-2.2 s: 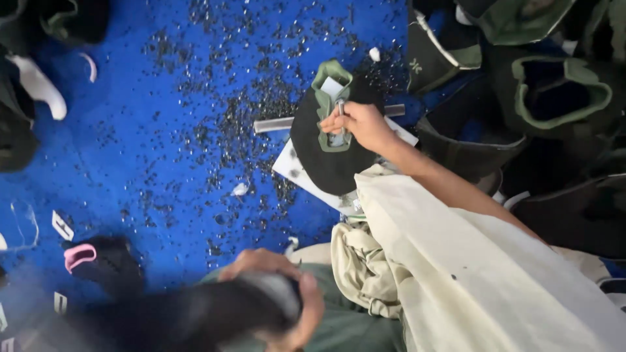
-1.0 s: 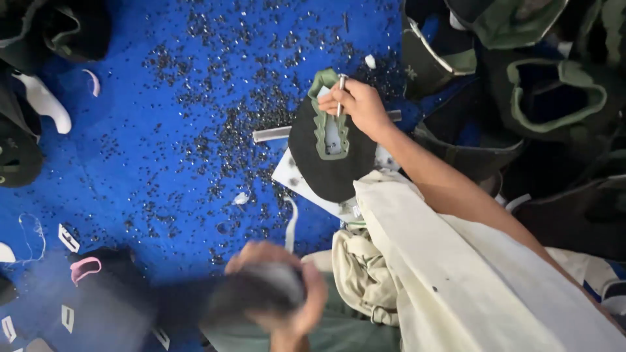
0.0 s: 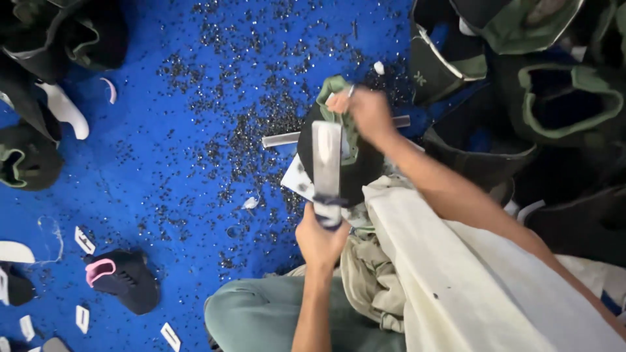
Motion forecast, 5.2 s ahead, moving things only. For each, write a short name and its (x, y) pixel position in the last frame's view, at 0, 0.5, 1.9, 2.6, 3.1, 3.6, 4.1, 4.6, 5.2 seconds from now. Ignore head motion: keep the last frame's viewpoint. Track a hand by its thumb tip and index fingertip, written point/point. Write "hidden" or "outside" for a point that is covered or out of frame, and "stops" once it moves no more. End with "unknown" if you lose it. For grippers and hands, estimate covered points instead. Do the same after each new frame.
flat metal bar with cloth-wrapped handle: (327, 176) (293, 340) (315, 176) (294, 179) (302, 188) (325, 268) stops
small metal hole punch: (350, 96) (321, 131) hidden (327, 84) (329, 98) (439, 91) (360, 190) hidden hidden
black shoe upper with green trim: (344, 149) (344, 149) (344, 149) (344, 149) (344, 149) (334, 142) hidden hidden hidden
black shoe upper with green trim: (446, 54) (446, 54) (446, 54) (446, 54) (446, 54) (446, 54) (319, 128) (302, 65) (331, 149)
left hand: (344, 216)/(326, 206) outside/(265, 345) (327, 215)/(312, 215) (322, 217)/(305, 215) (326, 227)/(305, 216) (311, 146)/(289, 142) (291, 114)/(280, 109) (267, 75)/(272, 52) (330, 202)/(343, 172)
right hand: (339, 106)/(332, 100) (318, 140)/(315, 142) (320, 136)/(309, 129) (318, 89)/(315, 96) (323, 98)/(315, 94) (413, 100)/(402, 94) (359, 196)/(350, 187) (338, 64)/(329, 41) (364, 175)/(353, 147)

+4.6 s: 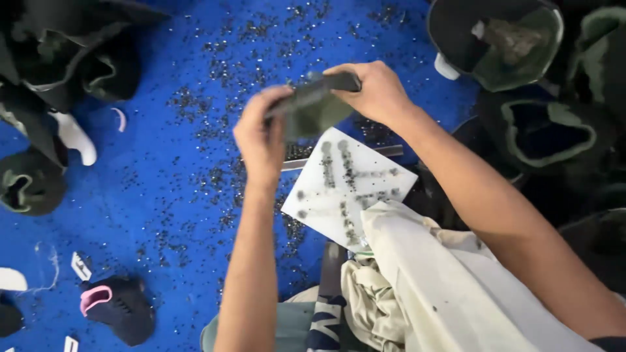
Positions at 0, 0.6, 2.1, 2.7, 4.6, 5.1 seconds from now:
black shoe upper with green trim: (311, 103) (334, 176) (345, 173) (342, 177) (338, 162) (338, 162)
cream cloth with green stripe: (450, 293) (450, 293) (450, 293) (450, 293) outside (565, 350)
left hand: (278, 111)/(285, 92) (332, 229)/(345, 199) (316, 190)/(294, 169) (370, 265)/(357, 218) outside outside
right hand: (341, 100)/(333, 81) (365, 202)/(355, 175) (398, 150)/(388, 139) (403, 209)/(391, 189) unknown

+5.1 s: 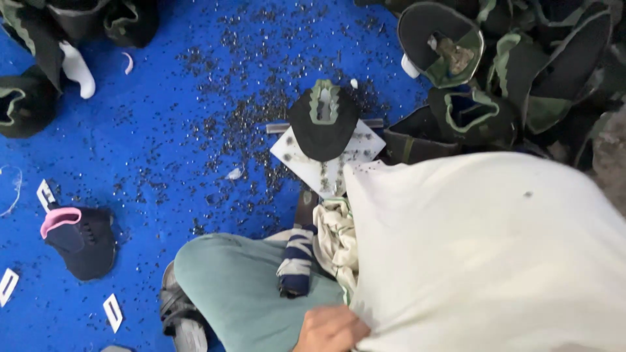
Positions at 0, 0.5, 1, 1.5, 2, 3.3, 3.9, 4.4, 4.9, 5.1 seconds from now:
flat metal bar with cloth-wrapped handle: (299, 242) (299, 242) (299, 242) (299, 242) (299, 242) (214, 212) (267, 154) (307, 149) (313, 149) (239, 170)
small metal hole punch: hidden hidden (401, 146) hidden hidden (330, 125) (334, 117) (341, 104) (341, 107) (337, 96)
black shoe upper with green trim: (324, 119) (324, 119) (324, 119) (324, 119) (326, 122) (333, 93) stops
cream cloth with green stripe: (479, 249) (453, 235) (462, 219) (415, 186) stops
left hand: (360, 336)/(365, 324) (369, 301)/(378, 296) (376, 270)/(379, 243) (320, 199)/(315, 173) (308, 158)/(320, 139) (311, 202)/(273, 169) (315, 180)/(292, 170) (325, 182)/(307, 174) (326, 178)/(311, 170) (321, 170)/(301, 166)

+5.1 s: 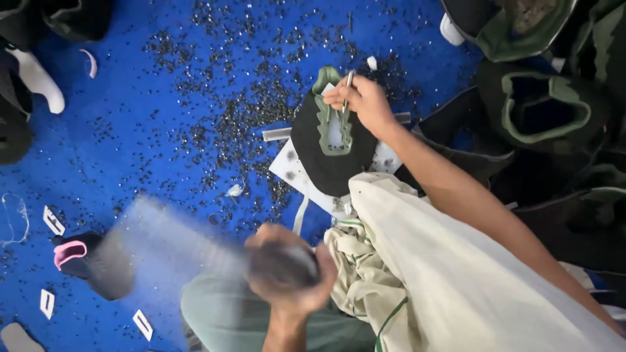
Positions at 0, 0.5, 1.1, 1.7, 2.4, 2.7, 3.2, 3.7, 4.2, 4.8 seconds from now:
flat metal bar with cloth-wrapped handle: (215, 256) (292, 171) (281, 190) (306, 184) (270, 184) (274, 270) (260, 310) (238, 329) (297, 249) (297, 249)
small metal hole punch: (347, 92) (350, 81) (360, 85) (323, 134) (329, 92) (321, 119) (318, 98) (322, 79) (443, 11) outside
black shoe upper with green trim: (511, 22) (511, 22) (511, 22) (511, 22) (511, 22) (511, 22) (511, 22) (511, 22) (511, 22) outside
left hand: (323, 241)/(296, 241) (328, 222)/(301, 219) (316, 225)/(294, 225) (324, 221)/(305, 216) (314, 227)/(292, 223) (321, 224)/(296, 217) (310, 214)/(285, 211) (302, 240)/(266, 233) (293, 265)/(272, 249) outside
right hand: (343, 85)/(339, 91) (350, 69)/(341, 79) (352, 77)/(343, 84) (324, 138)/(318, 135) (322, 98)/(318, 106) (318, 120)/(312, 118) (318, 101)/(312, 102) (321, 87)/(317, 91) (430, 24)/(430, 7) outside

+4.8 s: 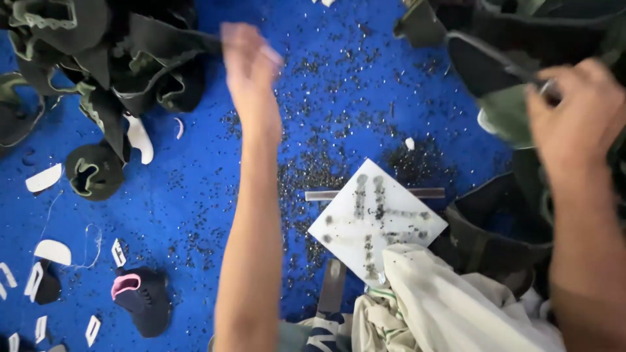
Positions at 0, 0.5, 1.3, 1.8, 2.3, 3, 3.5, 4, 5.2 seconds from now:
flat metal bar with cloth-wrapped handle: (329, 308) (329, 308) (326, 316) (324, 321) (360, 256) (366, 247) (344, 280) outside outside
small metal hole punch: (550, 91) (413, 187) (396, 215) (378, 196) (375, 219) (376, 204) (377, 194) (382, 171) (360, 193)
black shoe upper with green trim: (499, 86) (364, 206) (371, 203) (373, 208) stops
left hand: (270, 64)/(233, 37) (344, 195)/(343, 186) (367, 275)/(369, 247) outside/(314, 317) (369, 296)/(348, 278) (373, 289)/(354, 275) (367, 280)/(350, 276) (357, 294)/(335, 286) (342, 345)/(317, 346)
right hand: (533, 100)/(541, 88) (390, 197)/(385, 173) (398, 220)/(389, 210) (374, 205)/(372, 205) (377, 217)/(364, 208) (379, 203)/(369, 197) (378, 192)/(372, 191) (377, 176)/(372, 174) (354, 200)/(349, 201)

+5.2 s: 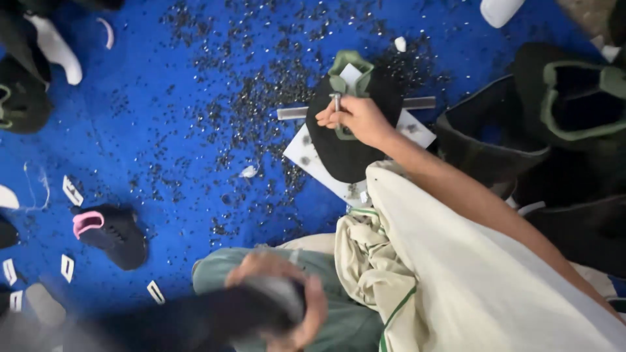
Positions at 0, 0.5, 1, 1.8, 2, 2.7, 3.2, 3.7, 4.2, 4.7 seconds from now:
flat metal bar with cloth-wrapped handle: (191, 318) (276, 188) (237, 210) (323, 139) (277, 174) (307, 242) (314, 238) stops
small metal hole punch: (336, 110) (344, 100) (342, 93) (347, 67) (349, 60) (455, 56) (581, 130) (418, 118) outside hidden
black shoe upper with green trim: (352, 122) (352, 122) (352, 122) (352, 122) (352, 122) (352, 122) outside hidden hidden hidden
black shoe upper with green trim: (579, 103) (579, 103) (579, 103) (579, 103) (579, 103) (579, 103) (612, 93) (329, 123) (338, 21) (348, 122)
left hand: (320, 269)/(293, 272) (325, 232)/(296, 225) (322, 227)/(293, 223) (332, 187)/(310, 170) (317, 211)/(297, 209) (298, 258)/(277, 237) outside (318, 117)/(310, 96) (310, 43)/(322, 18) (355, 192)/(356, 162)
right hand: (331, 118)/(325, 119) (337, 100)/(333, 106) (334, 88)/(330, 94) (328, 98)/(324, 92) (342, 55)/(338, 66) (445, 61)/(429, 56) (581, 137)/(588, 116) (401, 124)/(391, 123) (368, 26)/outside (380, 168)/(369, 141)

